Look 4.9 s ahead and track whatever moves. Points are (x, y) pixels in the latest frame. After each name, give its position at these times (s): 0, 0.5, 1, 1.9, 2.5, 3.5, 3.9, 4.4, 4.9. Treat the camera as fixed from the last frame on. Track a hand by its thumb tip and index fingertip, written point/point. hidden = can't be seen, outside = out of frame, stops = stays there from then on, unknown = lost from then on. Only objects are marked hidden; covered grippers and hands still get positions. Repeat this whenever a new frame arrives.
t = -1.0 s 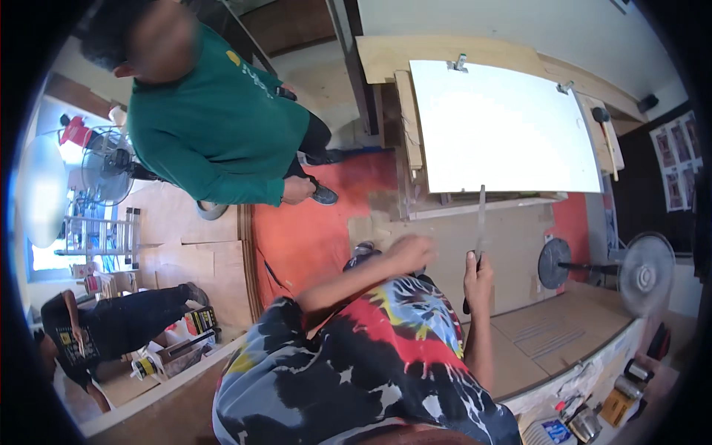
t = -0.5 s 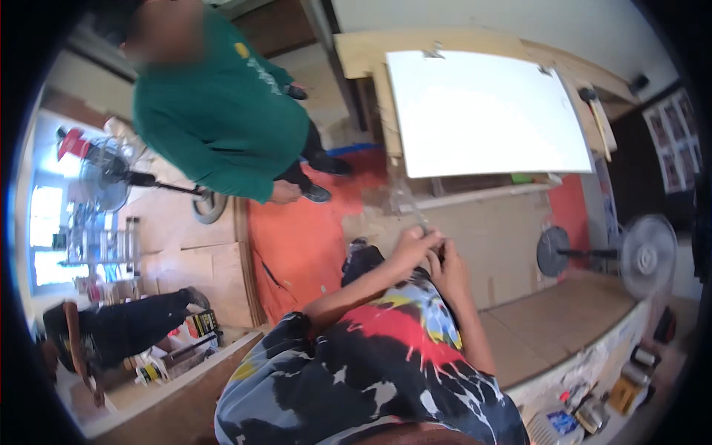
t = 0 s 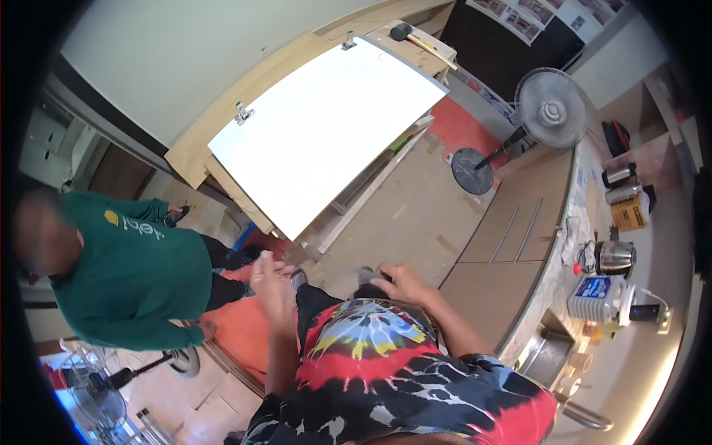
metal hand file with black handle: (369, 271) (352, 150) (336, 221) (316, 235) (305, 275) (316, 275) (314, 249) (319, 246) (312, 266)
left hand: (269, 253)/(278, 254) (291, 245)/(290, 224) (290, 260)/(300, 249) (280, 230)/(292, 223) (302, 235)/(309, 229) (312, 178)/(303, 148) (313, 177)/(304, 148) stops
right hand: (375, 278)/(380, 272) (343, 165)/(348, 172) (314, 229)/(322, 241) (302, 247)/(309, 248) (291, 281)/(288, 282) (311, 285)/(317, 292) (313, 257)/(319, 268) (312, 260)/(319, 273) (309, 271)/(315, 283)

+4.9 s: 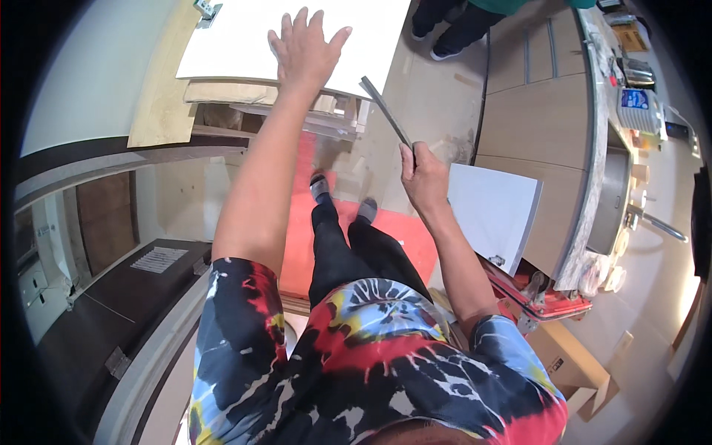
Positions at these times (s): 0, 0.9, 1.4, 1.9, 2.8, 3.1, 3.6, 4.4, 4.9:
metal hand file with black handle: (400, 133) (431, 193) (420, 190) (443, 200) (422, 246) (385, 250) (351, 261) (345, 146) (355, 150)
left hand: (348, 32)/(317, 12) (384, 139)/(384, 107) (372, 116)/(376, 89) (358, 96)/(352, 85) (345, 111)/(355, 76) (335, 123)/(349, 103) (328, 132)/(345, 118) (341, 43)/(339, 15) (336, 47)/(335, 18)
right hand: (402, 140)/(414, 152) (425, 201)/(427, 208) (411, 194)/(413, 202) (433, 209)/(435, 213) (409, 253)/(406, 255) (378, 247)/(373, 250) (347, 259)/(343, 259) (339, 159)/(343, 164) (345, 166)/(348, 173)

